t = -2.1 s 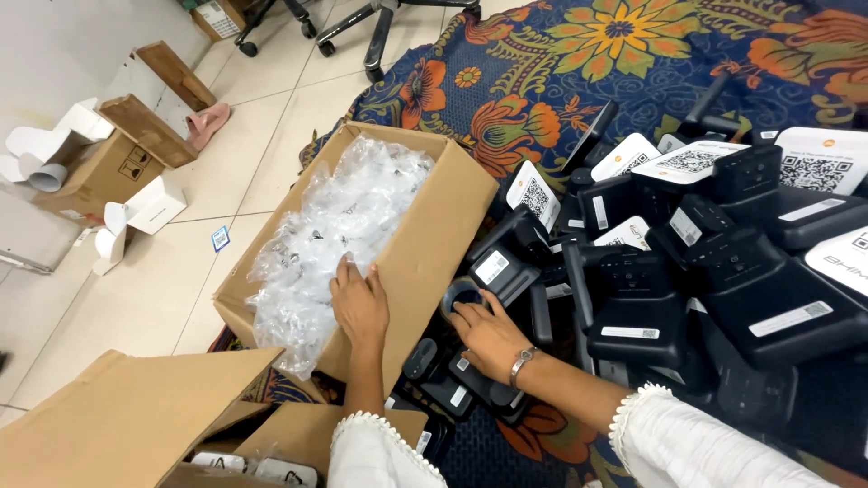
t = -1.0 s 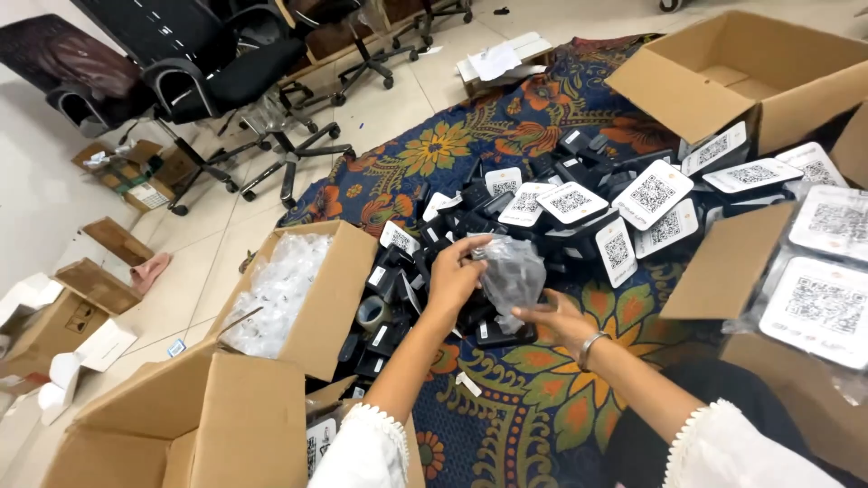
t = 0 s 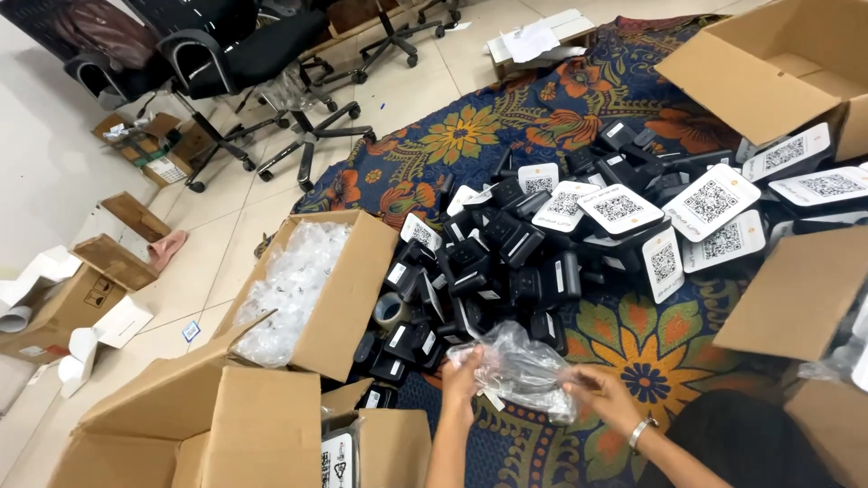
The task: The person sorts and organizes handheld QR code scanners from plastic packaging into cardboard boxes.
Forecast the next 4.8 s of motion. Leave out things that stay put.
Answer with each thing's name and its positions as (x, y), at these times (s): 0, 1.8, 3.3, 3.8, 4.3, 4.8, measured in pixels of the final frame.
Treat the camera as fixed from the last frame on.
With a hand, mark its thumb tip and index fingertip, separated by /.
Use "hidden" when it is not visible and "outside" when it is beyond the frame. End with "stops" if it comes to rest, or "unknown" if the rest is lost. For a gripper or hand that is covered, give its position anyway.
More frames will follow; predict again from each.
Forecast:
clear plastic bag: (522, 370) (380, 387) (466, 363) (478, 351) (479, 365) (499, 353)
black device with white QR code face: (377, 397) hidden (547, 403) (555, 363) (525, 356) (526, 355)
left hand: (481, 349)/(485, 348) (437, 385)/(445, 371) (427, 354)/(436, 337) (449, 371)/(456, 328) (471, 368)/(476, 313) (532, 402)/(556, 345)
right hand: (565, 387)/(560, 374) (423, 371)/(421, 363) (589, 371)/(572, 408) (592, 384)/(584, 372) (563, 368)/(554, 334) (568, 373)/(567, 358)

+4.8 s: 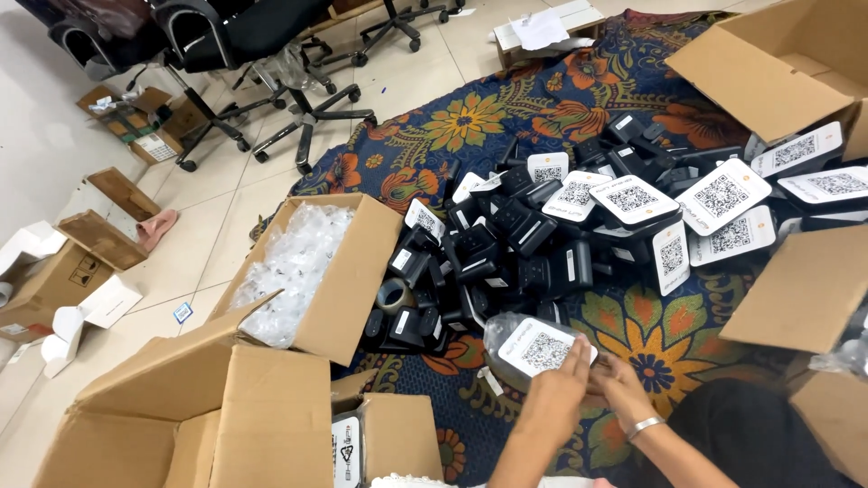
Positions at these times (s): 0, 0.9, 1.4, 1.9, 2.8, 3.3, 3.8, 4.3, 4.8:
clear plastic bag: (518, 347) (575, 378) (551, 382) (544, 402) (523, 386) (530, 404) (534, 418) (566, 392) outside
black device with white QR code face: (545, 350) (552, 361) (532, 383) (542, 414) (522, 410) (529, 421) (535, 423) (569, 388) outside
left hand: (556, 397)/(582, 340) (505, 337)/(483, 343) (502, 386)/(464, 350) (516, 374)/(537, 335) (468, 369)/(449, 337) (520, 373)/(512, 371) (533, 396)/(539, 383) (555, 350)/(543, 352) outside
right hand: (586, 369)/(583, 355) (598, 391)/(589, 371) (558, 376)/(555, 365) (548, 365)/(537, 363) (550, 365)/(568, 326) (534, 382)/(533, 344) (536, 386)/(536, 378) (570, 396)/(576, 336) outside

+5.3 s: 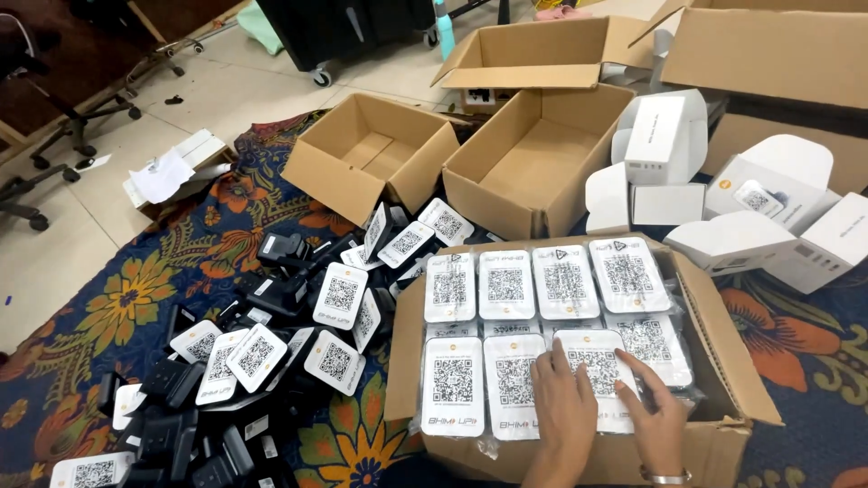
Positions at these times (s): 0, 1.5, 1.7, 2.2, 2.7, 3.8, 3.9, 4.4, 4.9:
left hand: (584, 370)/(553, 342) outside outside outside outside outside outside outside outside
right hand: (616, 386)/(621, 356) outside outside outside outside outside outside outside outside

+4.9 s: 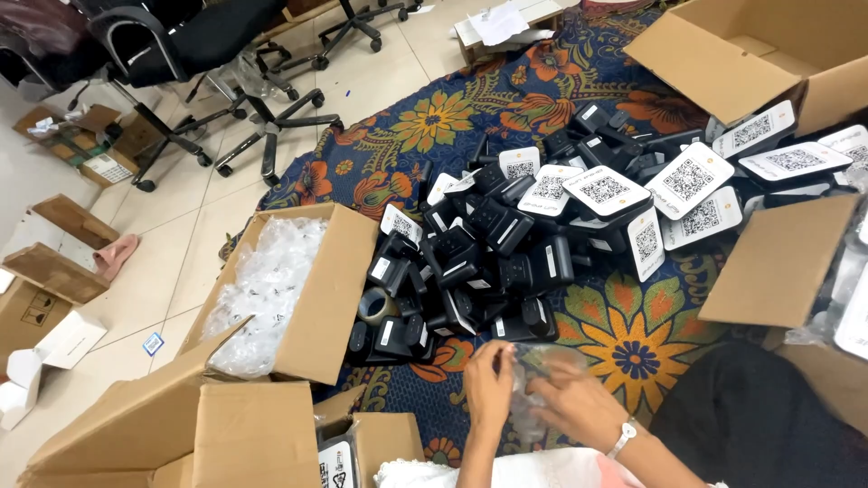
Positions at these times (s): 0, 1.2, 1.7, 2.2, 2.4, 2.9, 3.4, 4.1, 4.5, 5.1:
clear plastic bag: (542, 386) (524, 359) (543, 376) (514, 335) (536, 329) (579, 361) (568, 393) (572, 382) (562, 388) (576, 401)
black device with white QR code face: (548, 264) (566, 306) (591, 362) (591, 364) (592, 351) (568, 359) (568, 411) (570, 406) (565, 407) (580, 412)
left hand: (508, 347)/(510, 347) (493, 352)/(486, 332) (531, 356)/(549, 313) (572, 384)/(600, 326) (581, 402)/(611, 350) (656, 422)/(668, 353) (533, 372)/(529, 324) (493, 347)/(472, 311) (536, 363)/(542, 357) (545, 366)/(529, 349)
right hand: (536, 407)/(533, 375) (610, 317)/(598, 291) (630, 360)/(609, 362) (620, 360)/(613, 369) (630, 357)/(618, 359) (596, 353)/(593, 366) (562, 357)/(545, 350) (619, 307)/(622, 277) (577, 365)/(566, 348) (551, 369)/(551, 362)

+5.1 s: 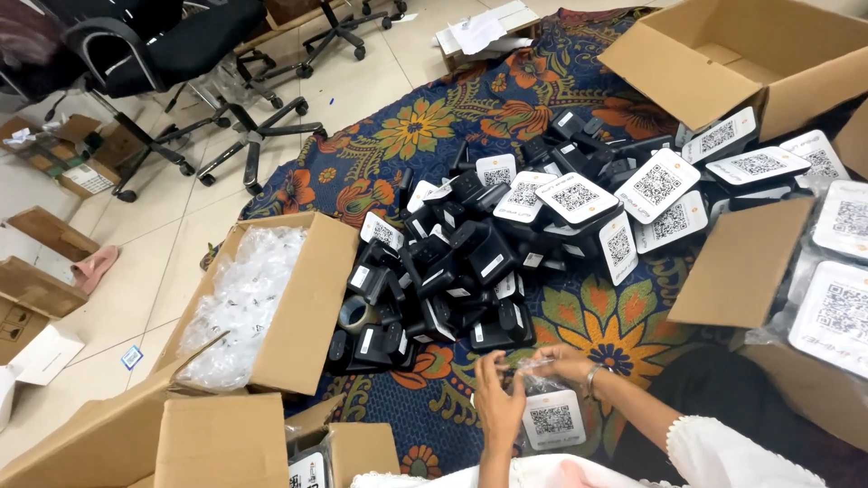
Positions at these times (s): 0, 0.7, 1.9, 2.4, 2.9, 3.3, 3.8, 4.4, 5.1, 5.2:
clear plastic bag: (548, 407) (551, 385) outside outside outside hidden hidden hidden hidden hidden
black device with white QR code face: (552, 418) (552, 378) outside outside outside hidden hidden hidden hidden hidden
left hand: (518, 372)/(503, 356) (516, 343)/(513, 348) outside outside outside (488, 333)/(480, 307) (301, 353)/(283, 347) (254, 359)/(239, 356) (231, 396)/(212, 389) (242, 377)/(220, 365)
right hand: (528, 374)/(528, 367) (564, 410)/(565, 338) outside outside outside (526, 372)/(519, 354) (386, 384)/(366, 365) (393, 386)/(370, 363) (372, 386)/(354, 356) (369, 386)/(356, 353)

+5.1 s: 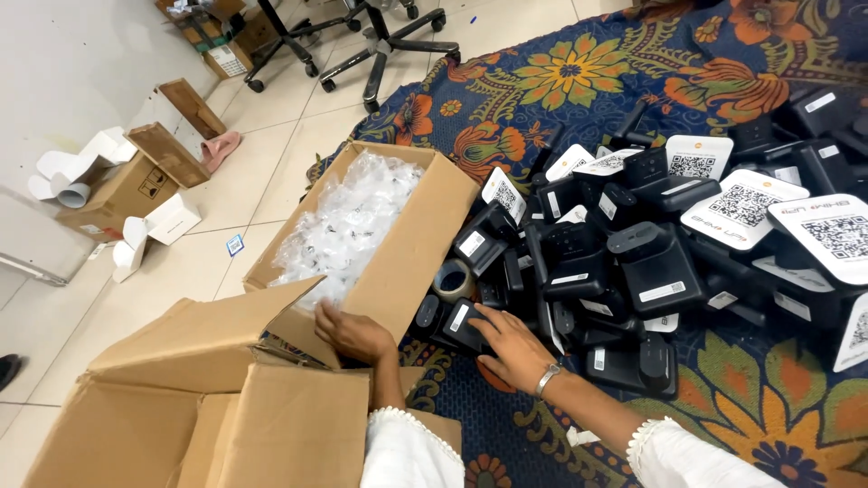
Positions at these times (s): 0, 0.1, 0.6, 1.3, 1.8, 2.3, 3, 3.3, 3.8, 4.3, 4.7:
clear plastic bag: hidden hidden (581, 374) (629, 378) (646, 400) (629, 377) (587, 342) (595, 341) (606, 353) (671, 384) (700, 411)
black device with white QR code face: (631, 366) (631, 366) (631, 366) (631, 366) (631, 366) (631, 366) (653, 424) (657, 413) (658, 406) (788, 418) (748, 451)
left hand: (337, 315)/(322, 302) (356, 304)/(338, 286) (545, 339)/(559, 335) (536, 339)/(522, 326) (697, 462)/(688, 433) (592, 372)/(595, 366) (565, 367)/(576, 340) (570, 366)/(579, 340) (588, 369)/(584, 344) (626, 387)/(654, 348) (649, 380)/(704, 342)
right hand: (483, 359)/(472, 320) (482, 359)/(477, 319) (602, 397)/(636, 345) (704, 383)/(704, 409) (693, 374)/(686, 393) (697, 362)/(687, 392) (660, 408)/(626, 367) (627, 453)/(678, 393) (670, 463)/(665, 399) (844, 440)/(811, 395) (771, 438)/(743, 412)

